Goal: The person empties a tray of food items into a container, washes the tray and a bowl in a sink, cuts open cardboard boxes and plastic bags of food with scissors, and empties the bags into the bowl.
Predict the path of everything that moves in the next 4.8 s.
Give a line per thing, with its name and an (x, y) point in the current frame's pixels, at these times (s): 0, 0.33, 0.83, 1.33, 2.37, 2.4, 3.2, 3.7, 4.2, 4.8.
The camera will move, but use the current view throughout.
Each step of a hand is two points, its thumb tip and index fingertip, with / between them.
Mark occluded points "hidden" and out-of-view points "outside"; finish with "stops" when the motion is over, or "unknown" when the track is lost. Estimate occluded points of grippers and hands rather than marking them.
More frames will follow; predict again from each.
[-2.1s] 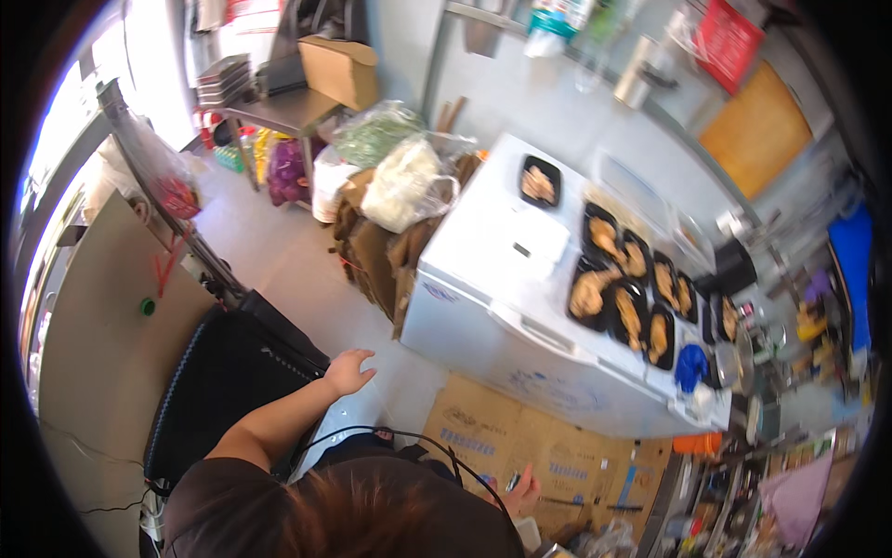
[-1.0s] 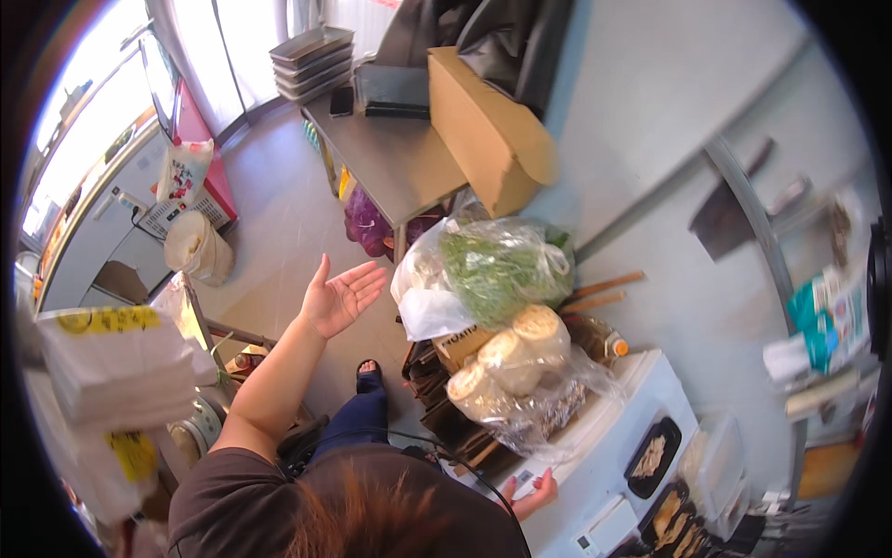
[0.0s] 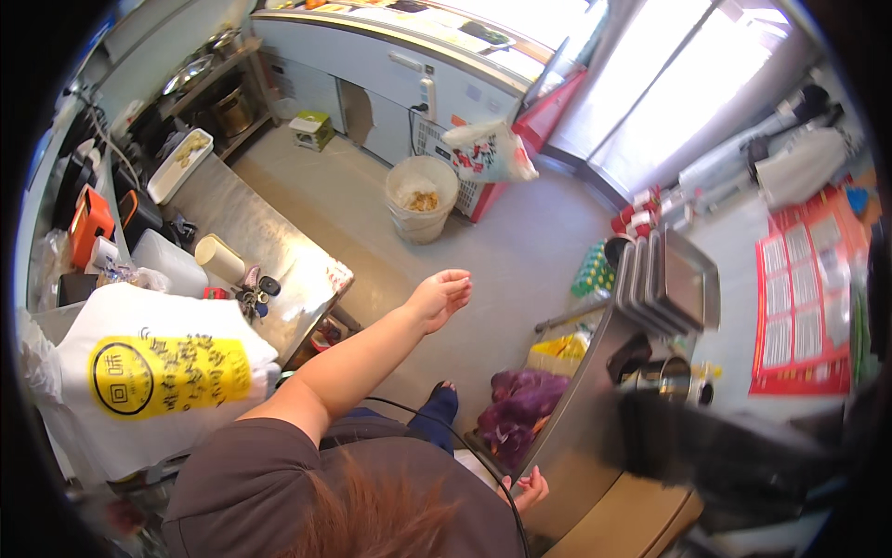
white rectangular tray: (180, 166) (180, 166) (180, 166) (180, 166) (186, 114) (184, 105) (179, 64) (175, 80) (242, 107) (432, 155)
large handful of spongy tofu pieces: (188, 151) (188, 151) (188, 151) (188, 151) (208, 101) (208, 90) (205, 29) (207, 56) (282, 79) (428, 115)
small handful of spongy tofu pieces: (198, 142) (198, 142) (198, 142) (198, 142) (196, 101) (194, 90) (199, 17) (186, 63) (254, 91) hidden
left hand: (462, 267)/(461, 282) (379, 215)/(384, 226) (309, 177)/(316, 178) (251, 157)/(244, 167) (199, 121)/(192, 129) (197, 113)/(189, 121) (194, 48)/(179, 76) (207, 66)/(187, 99) (295, 88)/(276, 132) (437, 127)/(456, 165)
right hand: (506, 480)/(535, 470) (551, 358)/(568, 337) (514, 207)/(517, 188) (424, 109)/(420, 98) (234, 75)/(226, 83) (223, 67)/(214, 80) unknown

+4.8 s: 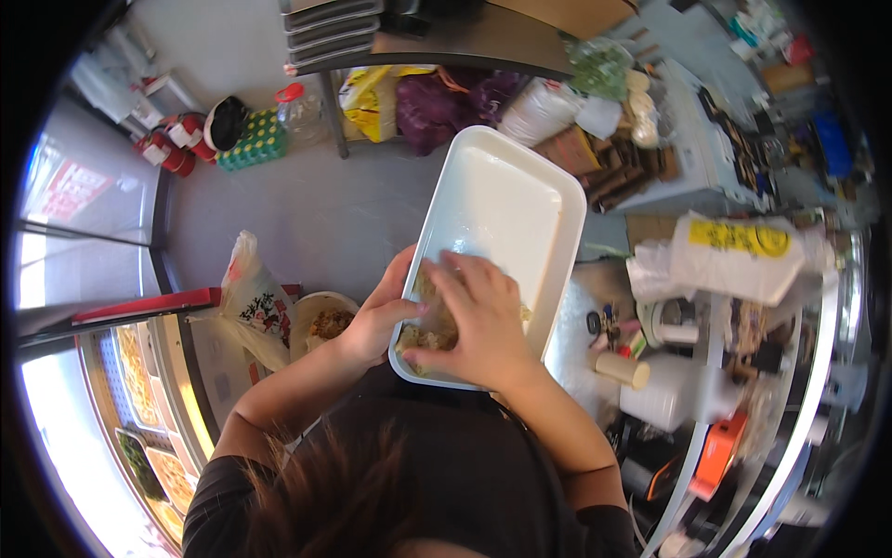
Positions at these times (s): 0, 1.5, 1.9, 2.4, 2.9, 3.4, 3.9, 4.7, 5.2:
white rectangular tray: (495, 251) (567, 431) (576, 483) (572, 512) (577, 515) (587, 524) (574, 511) (594, 524) (592, 463)
large handful of spongy tofu pieces: (429, 329) (521, 446) (538, 493) (588, 552) outside stops
small handful of spongy tofu pieces: hidden (542, 462) (546, 502) (528, 526) (532, 529) (551, 543) (538, 533) outside hidden
left hand: (416, 310)/(430, 246) (530, 416)/(541, 397) (556, 474)/(565, 454) (565, 504)/(568, 484) (568, 509)/(572, 486) (576, 520)/(583, 497) (566, 504)/(571, 488) (571, 525)/(587, 497) (525, 503)/(527, 450)
right hand: (417, 347)/(436, 272) (506, 466)/(520, 458) (538, 506)/(550, 502) (601, 551)/(604, 551) outside (560, 545)/(579, 536) (544, 542)/(550, 538) outside (610, 517)/(622, 515)

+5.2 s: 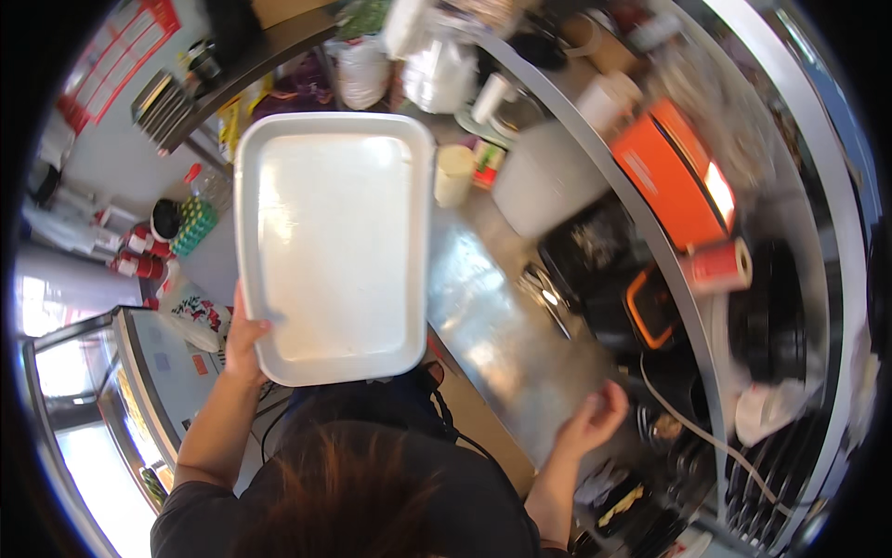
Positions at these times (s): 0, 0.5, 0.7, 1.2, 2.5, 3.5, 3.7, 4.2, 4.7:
white rectangular tray: (336, 248) (185, 181) (197, 128) (308, 20) (607, 49) (670, 54) (685, 50) (711, 50) (668, 12)
left hand: (267, 327)/(265, 266) (160, 229)/(162, 210) (165, 173)/(172, 155) (262, 40)/(275, 48) outside (642, 16)/(643, 22) (660, 28)/(660, 32) (698, 43)/(700, 50) (671, 16)/(666, 16)
right hand: (593, 397)/(612, 387) (325, 189)/(324, 166) (294, 143)/(294, 122) (333, 38)/(332, 43) (608, 52)/(609, 59) (678, 66)/(673, 65) (692, 60)/(688, 62) (708, 54)/(713, 60) (696, 26)/(693, 25)

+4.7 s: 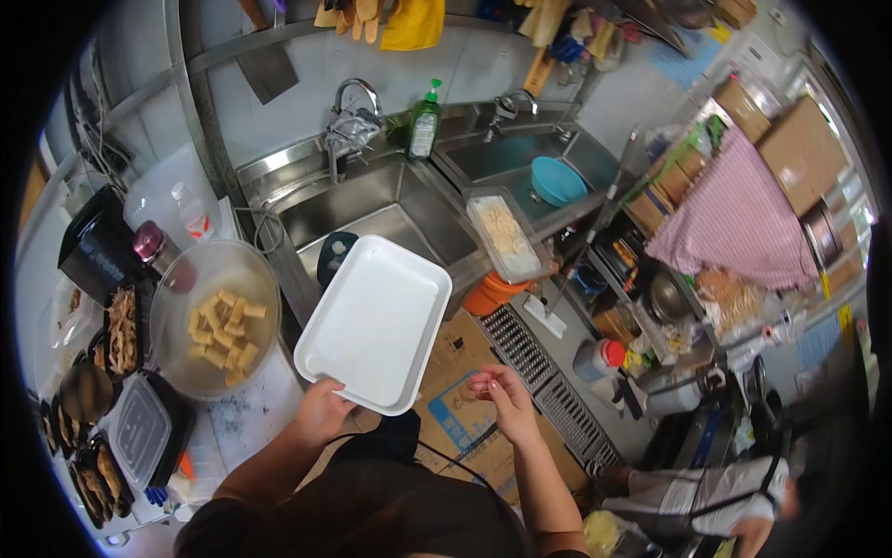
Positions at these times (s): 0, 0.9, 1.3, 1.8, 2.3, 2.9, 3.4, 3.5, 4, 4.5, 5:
white rectangular tray: (374, 324) (368, 253) (382, 244) (393, 223) (399, 217) (389, 226) (377, 233) (383, 236) (387, 224) (370, 227) (381, 233)
gray scrubbing cloth: (354, 131) (354, 131) (354, 131) (354, 131) (382, 215) (360, 251) (381, 211) (371, 232) (378, 220) (380, 246) (378, 244)
left hand: (341, 389)/(350, 365) (363, 288)/(353, 279) (377, 278)/(372, 273) (387, 255)/(385, 251) (389, 252)/(386, 247) (373, 266)/(378, 260) (371, 263)/(366, 257) (374, 264)/(368, 260) (375, 248)/(370, 240) (353, 251)/(348, 242) (362, 245)/(363, 246)
right hand: (490, 382)/(482, 369) (362, 175)/(357, 180) (389, 144)/(392, 145) (368, 141)/(370, 126) (392, 223)/(382, 208) (364, 260)/(358, 256) (389, 221)/(383, 215) (373, 242)/(366, 234) (367, 225)/(367, 217) (385, 249)/(378, 246) (367, 250)/(365, 244)

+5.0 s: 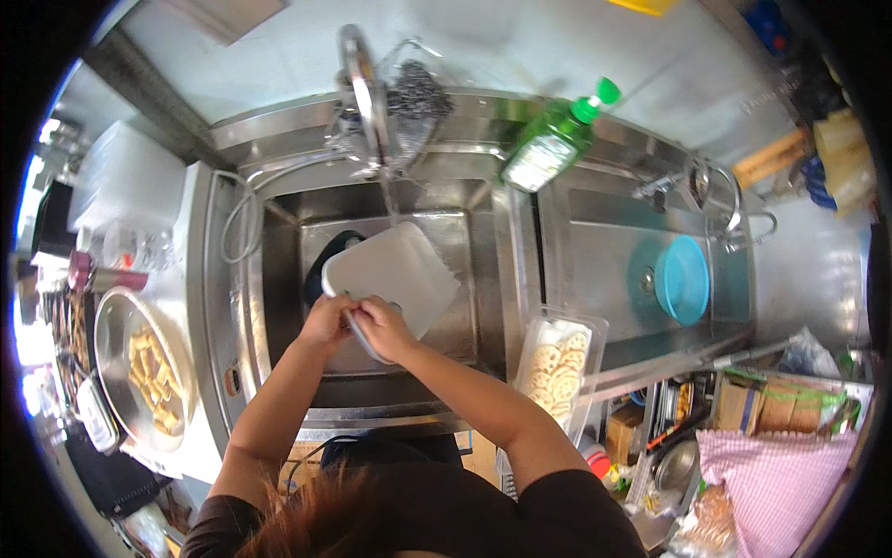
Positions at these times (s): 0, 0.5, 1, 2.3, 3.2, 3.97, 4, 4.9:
white rectangular tray: (392, 287) (421, 282) (415, 279) (346, 264) (388, 267) (400, 295) (394, 294) (380, 310)
gray scrubbing cloth: (376, 308) hidden hidden (356, 254) hidden (391, 313) (390, 316) (377, 297)
left hand: (353, 301)/(358, 297) (406, 212)/(416, 212) (407, 222)/(408, 220) (325, 276)/(342, 283) (339, 317)/(345, 304) (343, 334)/(347, 299) (339, 337)/(344, 302) (335, 348)/(332, 307)
right hand: (352, 319)/(355, 305) (421, 295)/(426, 276) (418, 292)/(415, 282) (344, 280)/(363, 246) (429, 294)/(438, 287) (327, 332)/(328, 309) (329, 340)/(328, 317) (324, 326)/(317, 304)

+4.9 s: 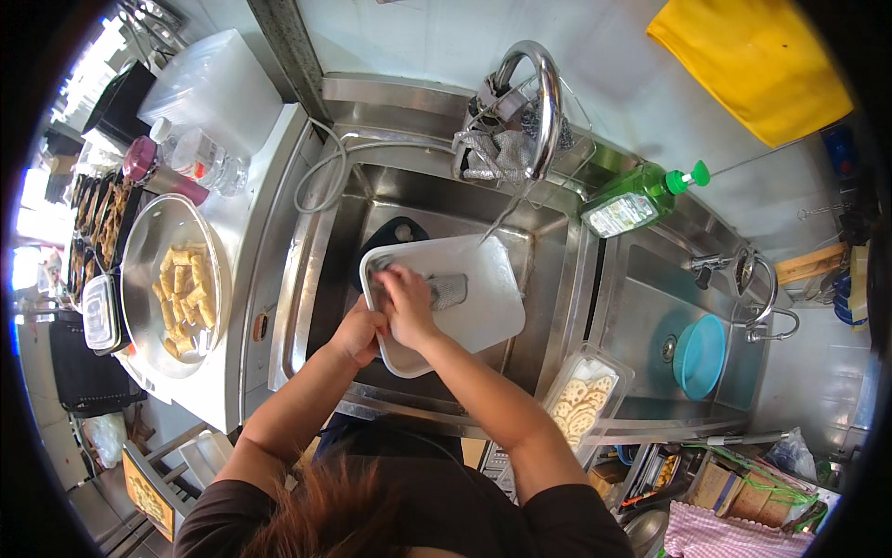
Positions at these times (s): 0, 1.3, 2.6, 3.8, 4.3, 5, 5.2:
white rectangular tray: (446, 303) (306, 347) (305, 364) stops
gray scrubbing cloth: (435, 290) (481, 267) stops
blue plastic colander bowl: (700, 356) (700, 356) (700, 356) (704, 354) (672, 356) stops
left hand: (387, 326)/(395, 285) (288, 410)/(273, 390) (356, 425)/(350, 424) (610, 458)/(616, 453) (637, 406)/(641, 393) (640, 361)/(637, 369) (641, 354)/(637, 364)
right hand: (380, 301)/(381, 278) (514, 185)/(510, 184) (598, 511)/(605, 511) (688, 370)/(678, 370) (682, 377)/(674, 372) (688, 308)/(687, 296) (692, 315)/(687, 314)

